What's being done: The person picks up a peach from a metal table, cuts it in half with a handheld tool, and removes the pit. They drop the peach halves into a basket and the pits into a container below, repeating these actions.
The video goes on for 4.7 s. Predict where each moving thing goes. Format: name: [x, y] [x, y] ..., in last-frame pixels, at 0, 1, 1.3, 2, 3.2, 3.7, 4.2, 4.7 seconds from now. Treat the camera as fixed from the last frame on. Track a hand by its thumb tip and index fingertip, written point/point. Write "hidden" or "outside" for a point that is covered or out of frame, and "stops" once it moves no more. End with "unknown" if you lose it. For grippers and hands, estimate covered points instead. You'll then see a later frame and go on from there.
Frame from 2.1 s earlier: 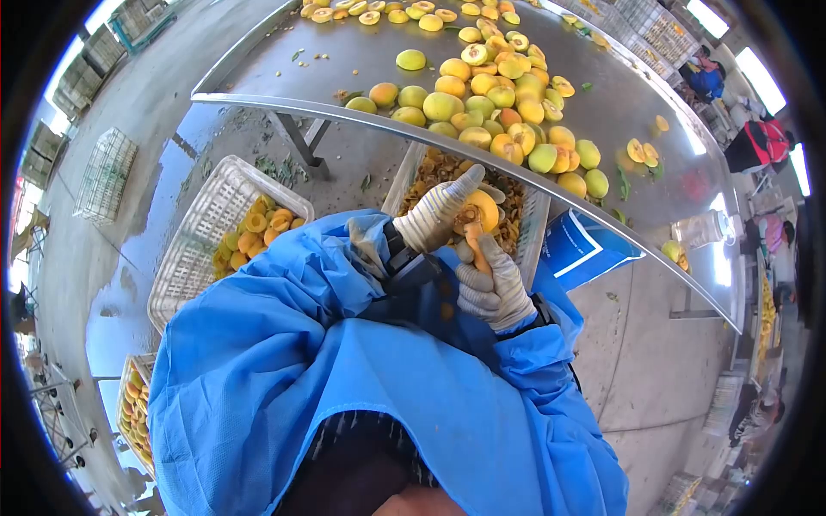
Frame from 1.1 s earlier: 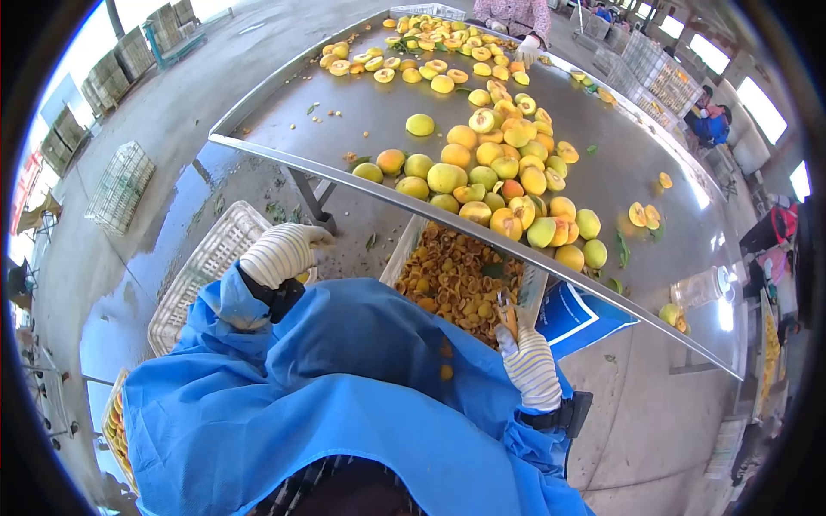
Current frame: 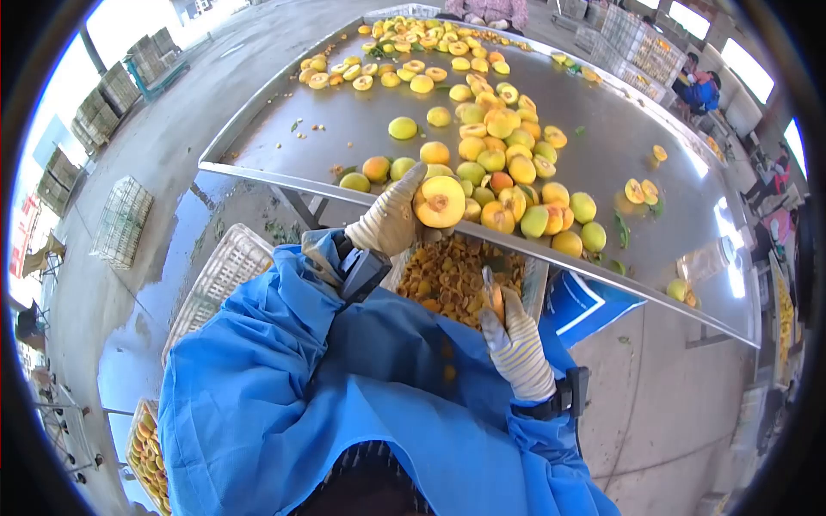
wooden-handled pitting tool: [493, 294] [475, 307] [476, 309] [485, 302] [464, 309] [469, 305] [461, 312] [467, 318]
yellow peach half: [439, 201] [466, 293] [464, 297] [475, 283] [463, 284] [467, 285] [464, 290] [467, 297]
left hand: [421, 162]/[453, 178] [465, 252]/[482, 277] [477, 264]/[478, 287] [473, 291]/[482, 257] [470, 274]/[473, 273] [471, 275]/[479, 267] [468, 274]/[474, 277] [470, 279]/[479, 283]
right hand: [482, 313]/[492, 294] [469, 322]/[484, 315] [467, 321]/[484, 314] [474, 317]/[473, 315] [457, 318]/[454, 335] [461, 318]/[460, 331] [445, 321]/[448, 326] [454, 325]/[457, 320]

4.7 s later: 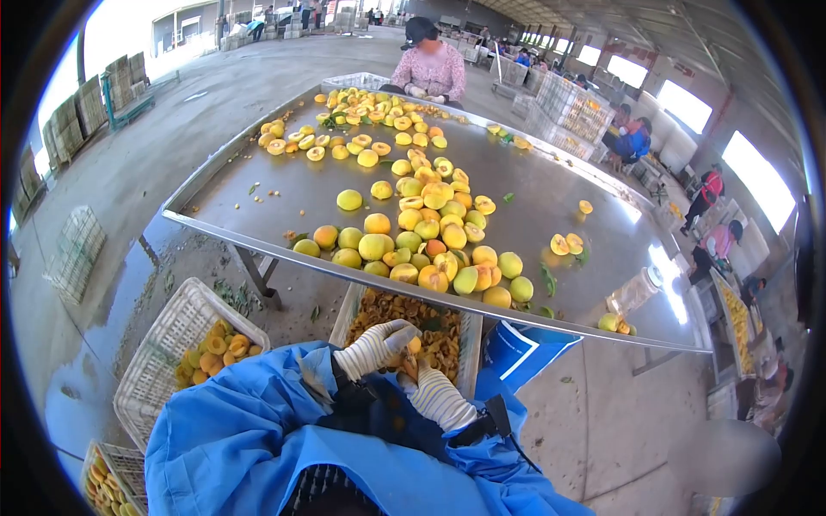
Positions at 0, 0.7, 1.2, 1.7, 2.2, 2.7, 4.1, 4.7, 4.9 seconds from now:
wooden-handled pitting tool: [410, 368] [405, 362] [404, 359] [404, 363] [415, 358] [412, 351] [406, 358] [439, 358] [440, 355]
yellow peach half: [410, 344] [402, 345] [409, 338] [411, 343] [414, 339] [412, 332] [416, 334] [261, 324] hidden
left hand: [412, 330]/[419, 334] [407, 320]/[416, 333] [409, 323]/[413, 329] [414, 329]/[420, 332] [419, 337]/[425, 322] [412, 327]/[420, 315] [401, 317]/[417, 317] [276, 333]/[272, 319] [258, 317]/[258, 298]
right hand: [400, 374]/[402, 370] [394, 372]/[393, 372] [390, 369]/[390, 371] [393, 373]/[393, 376] [409, 360]/[410, 379] [412, 354]/[406, 369] [419, 349]/[399, 365] [435, 368]/[441, 357] [433, 366]/[440, 355]

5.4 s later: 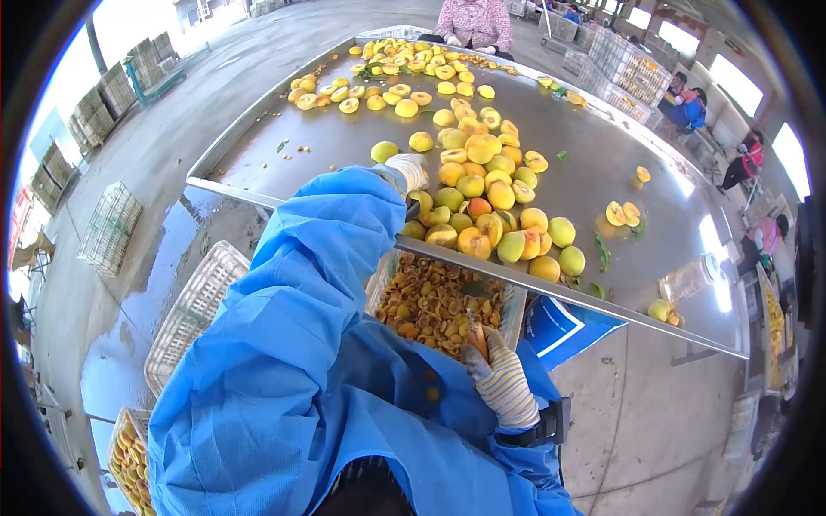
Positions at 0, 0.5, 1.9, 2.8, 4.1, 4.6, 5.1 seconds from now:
wooden-handled pitting tool: [476, 335] [463, 323] [440, 344] [487, 350] [482, 341] [458, 322] [442, 338]
yellow peach half: [420, 218] [430, 286] [449, 322] hidden hidden hidden hidden
yellow peach half: [452, 173] [452, 173] [452, 173] [452, 173] [407, 176] [434, 304] [435, 321]
left hand: [428, 187]/[420, 167] [421, 246]/[450, 266] [453, 297]/[463, 300] [323, 285]/[320, 276] [401, 155]/[421, 159] [427, 265]/[458, 277] [442, 290]/[462, 309]
right hand: [466, 349]/[474, 335] [452, 340]/[465, 325] [429, 355]/[437, 348] [485, 361]/[498, 333] [476, 351]/[498, 320] [449, 336]/[463, 325] [437, 350]/[433, 360]

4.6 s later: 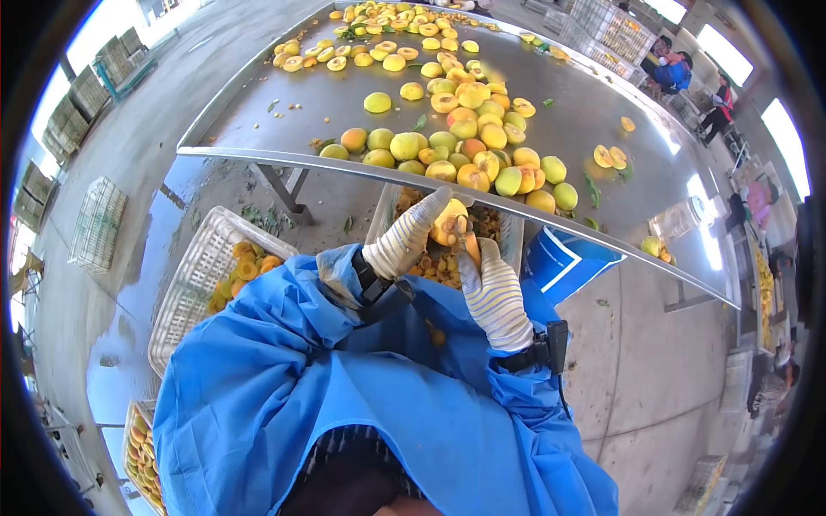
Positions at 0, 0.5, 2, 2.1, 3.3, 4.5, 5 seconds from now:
wooden-handled pitting tool: [470, 243] [456, 260] [461, 274] [473, 274] [494, 275] [469, 264] [448, 255]
yellow peach half: [448, 222] [451, 238] [461, 234] [436, 222] hidden hidden hidden
left hand: [439, 185]/[466, 200] [454, 208]/[472, 231] [456, 205]/[465, 217] [437, 195]/[443, 206] [469, 123]/[463, 111] [442, 217]/[461, 215] [446, 224]/[461, 216]
right hand: [462, 257]/[474, 246] [452, 270]/[448, 284] [471, 260]/[452, 285] [489, 262]/[466, 287] [489, 293]/[506, 254] [463, 278]/[477, 269] [437, 272]/[444, 253]

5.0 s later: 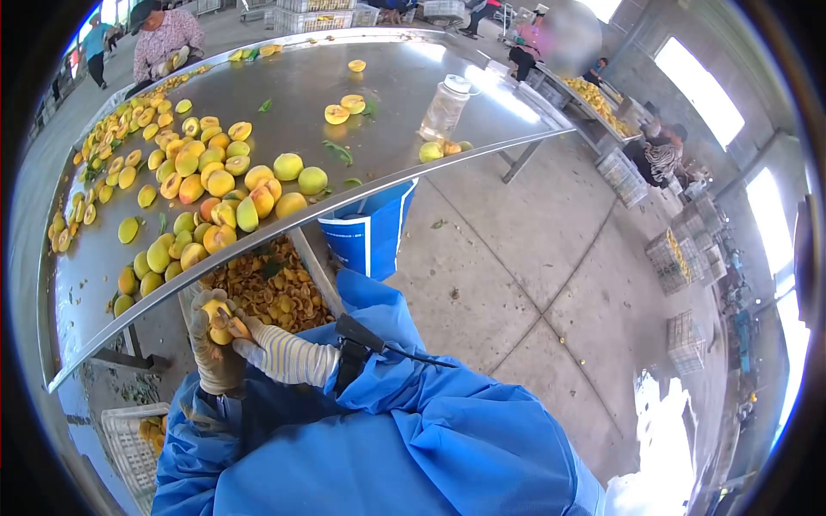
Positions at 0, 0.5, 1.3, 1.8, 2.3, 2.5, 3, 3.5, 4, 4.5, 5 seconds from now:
wooden-handled pitting tool: [235, 326] [245, 321] [241, 333] [244, 335] [245, 340] [242, 342] [242, 349] [244, 350] [247, 337] [260, 309] [258, 307]
yellow peach half: [218, 321] [226, 318] [217, 322] [219, 323] [229, 326] [233, 326] [232, 331] [229, 329] [214, 323] hidden hidden
left hand: [196, 316]/[209, 294] [231, 320]/[213, 293] [196, 310]/[215, 304] [198, 306]/[217, 301] [212, 304]/[229, 305] [216, 300]/[235, 306] [216, 300]/[242, 311] [210, 302]/[238, 308] [184, 296]/[217, 299] [148, 395]/[139, 390] [196, 202]/[190, 173]
right hand: [237, 348]/[233, 327] [249, 337]/[259, 323] [241, 351]/[251, 334] [245, 356]/[247, 339] [245, 359]/[245, 352] [242, 357]/[243, 357] [242, 348]/[253, 368] [242, 341]/[252, 365] [247, 323]/[250, 355] [261, 325]/[273, 330] [258, 322]/[267, 327]

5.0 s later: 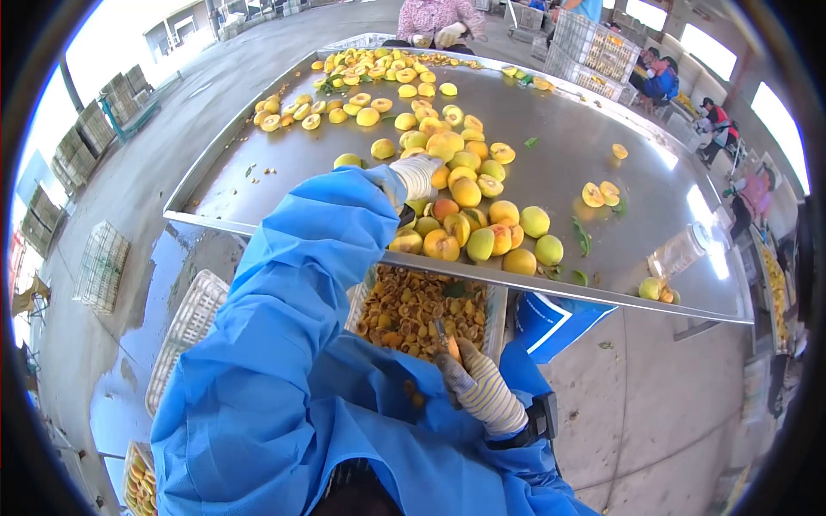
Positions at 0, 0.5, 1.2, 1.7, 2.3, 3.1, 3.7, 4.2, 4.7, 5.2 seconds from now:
wooden-handled pitting tool: [449, 343] [449, 346] [422, 344] [417, 344] [409, 354] [426, 356] [415, 369] [438, 333] [460, 347] [464, 333]
yellow peach half: [438, 175] [413, 170] [396, 331] [402, 326] [397, 326] [416, 327] [409, 342] [388, 316] hidden hidden
left hand: [435, 193]/[442, 162] [422, 163]/[424, 162] [380, 295]/[418, 302] [389, 307]/[417, 298] [387, 309]/[418, 297] [396, 304]/[424, 295] [411, 310]/[427, 324] [376, 286]/[399, 295] [230, 318]/[225, 297] [449, 174]/[448, 162]
right hand: [441, 357]/[441, 362] [437, 365]/[439, 366] [413, 359]/[435, 354] [405, 356]/[407, 362] [411, 354]/[403, 374] [428, 343]/[415, 368] [420, 353]/[408, 378] [435, 342]/[431, 355] [460, 361]/[482, 317] [467, 350]/[470, 315]

